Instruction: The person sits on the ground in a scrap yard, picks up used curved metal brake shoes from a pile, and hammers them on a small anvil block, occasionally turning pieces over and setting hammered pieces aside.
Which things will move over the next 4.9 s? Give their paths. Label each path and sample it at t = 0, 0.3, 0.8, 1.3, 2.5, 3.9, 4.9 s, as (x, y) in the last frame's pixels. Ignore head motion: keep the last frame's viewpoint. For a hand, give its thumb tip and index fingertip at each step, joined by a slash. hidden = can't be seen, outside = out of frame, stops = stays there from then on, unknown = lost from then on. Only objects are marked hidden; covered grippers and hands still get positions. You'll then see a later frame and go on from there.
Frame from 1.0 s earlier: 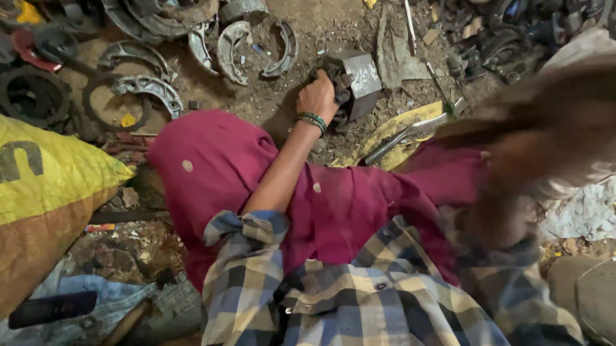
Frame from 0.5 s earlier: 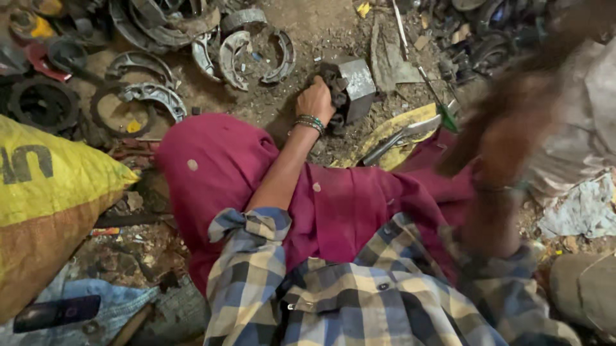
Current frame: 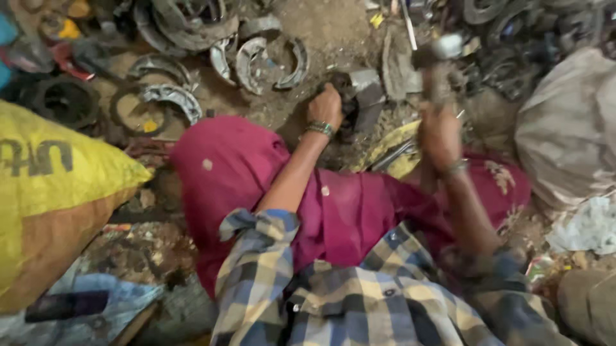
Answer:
sledge hammer with wooden handle: (436, 79) (569, 115) (422, 78) (477, 87) (559, 99) (454, 77) (445, 111)
dark metal scrap part: (343, 96) (343, 98) (343, 98) (346, 99) (340, 97) (336, 106) (329, 115)
left hand: (334, 107)/(328, 93) (335, 109)/(329, 95) (334, 108)/(327, 93) (335, 105)/(330, 96) (333, 107)/(326, 94) (330, 118)/(324, 103) (324, 121)/(317, 107)
right hand: (421, 109)/(427, 112) (570, 110)/(556, 105) (417, 116)/(427, 109) (435, 116)/(449, 105) (542, 105)/(526, 102) (427, 53)/(431, 57) (411, 137)/(425, 126)

